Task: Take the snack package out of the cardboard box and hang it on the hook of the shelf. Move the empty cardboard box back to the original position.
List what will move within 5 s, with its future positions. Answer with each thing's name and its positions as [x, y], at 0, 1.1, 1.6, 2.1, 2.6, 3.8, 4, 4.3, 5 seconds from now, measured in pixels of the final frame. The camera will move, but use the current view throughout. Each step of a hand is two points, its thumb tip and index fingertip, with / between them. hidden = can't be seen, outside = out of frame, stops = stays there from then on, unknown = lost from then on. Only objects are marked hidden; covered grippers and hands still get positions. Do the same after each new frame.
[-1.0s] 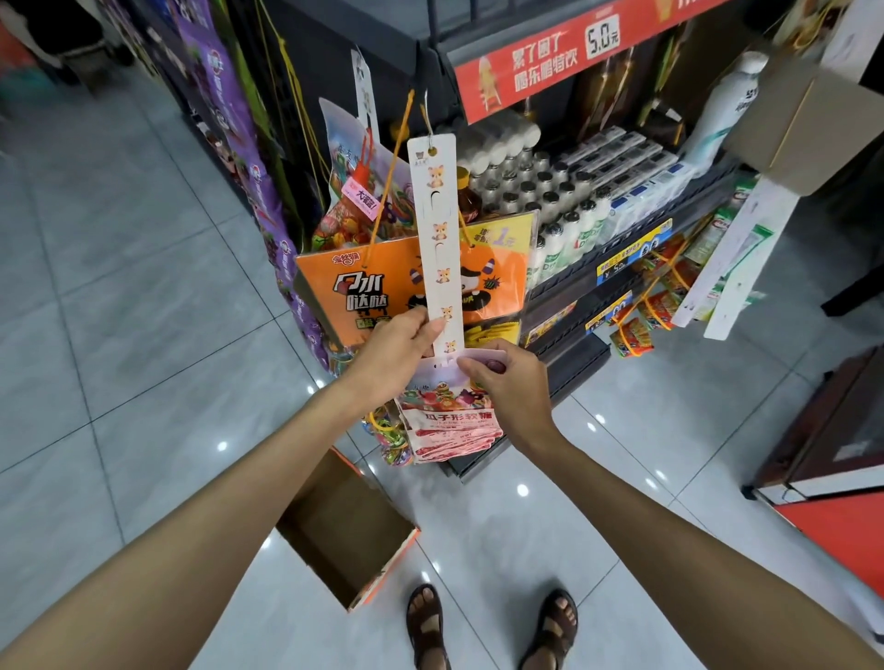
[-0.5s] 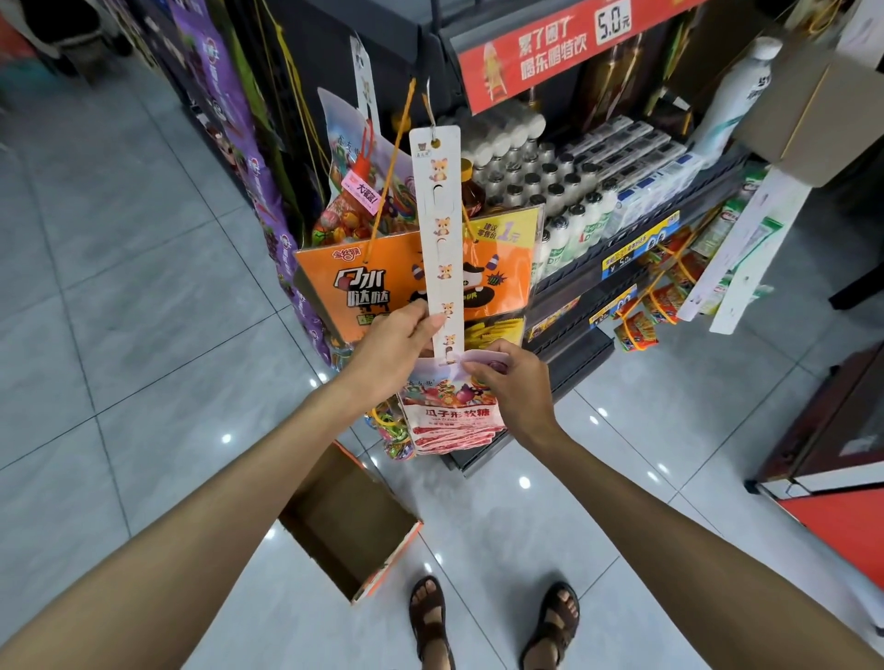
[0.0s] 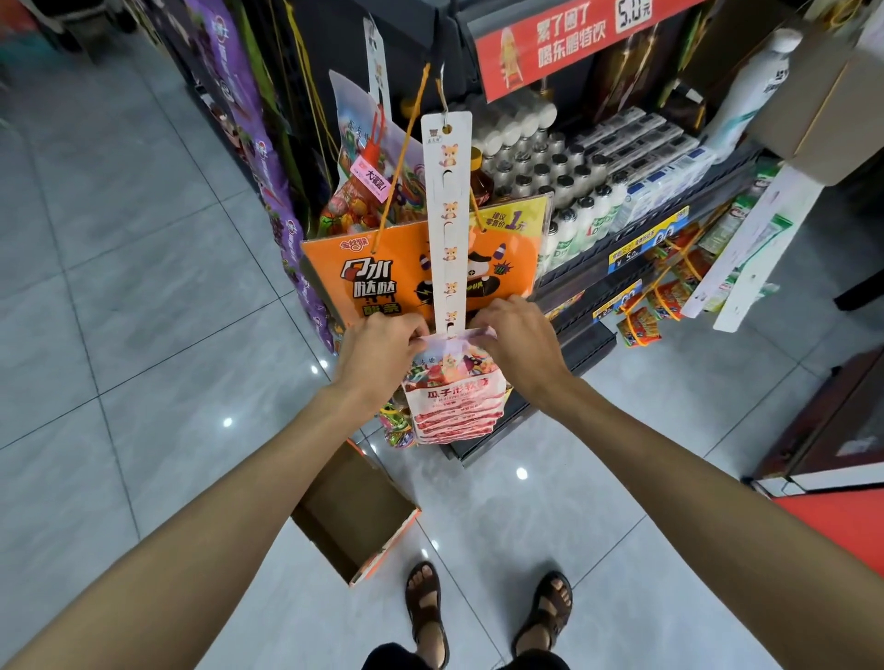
left hand: [424, 340]/[423, 336] [421, 384]/[415, 383] [431, 414]/[421, 401] [428, 412]/[426, 411] [434, 420]/[428, 407] [443, 428]/[435, 421] [443, 438]/[432, 428] [430, 483]/[423, 473] [321, 526]/[320, 524]
right hand: [468, 334]/[470, 323] [487, 387]/[486, 375] [482, 414]/[485, 403] [486, 415]/[494, 399] [486, 425]/[494, 408] [485, 428]/[488, 413] [488, 433]/[497, 421] [480, 481]/[482, 477] [363, 554]/[373, 557]

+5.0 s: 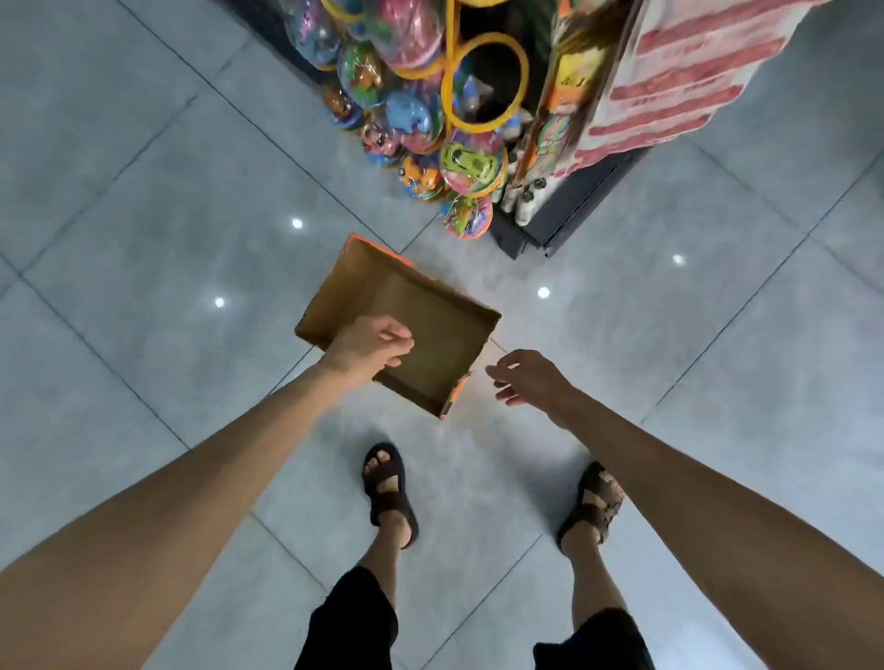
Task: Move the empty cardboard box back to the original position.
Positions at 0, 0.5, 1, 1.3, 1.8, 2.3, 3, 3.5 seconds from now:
orange-edged cardboard box: [399, 326] [398, 330] [430, 334] [524, 356] [713, 455] outside outside outside
left hand: [411, 345]/[409, 342] [367, 371]/[355, 361] [362, 360]/[341, 340] [412, 354]/[390, 315] [562, 417]/[571, 419] [808, 366]/[797, 374] outside [874, 297]/[878, 291]
right hand: [482, 374]/[494, 376] [443, 382]/[456, 383] [505, 411]/[501, 409] [598, 465]/[589, 461] [827, 580]/[803, 578] outside outside outside

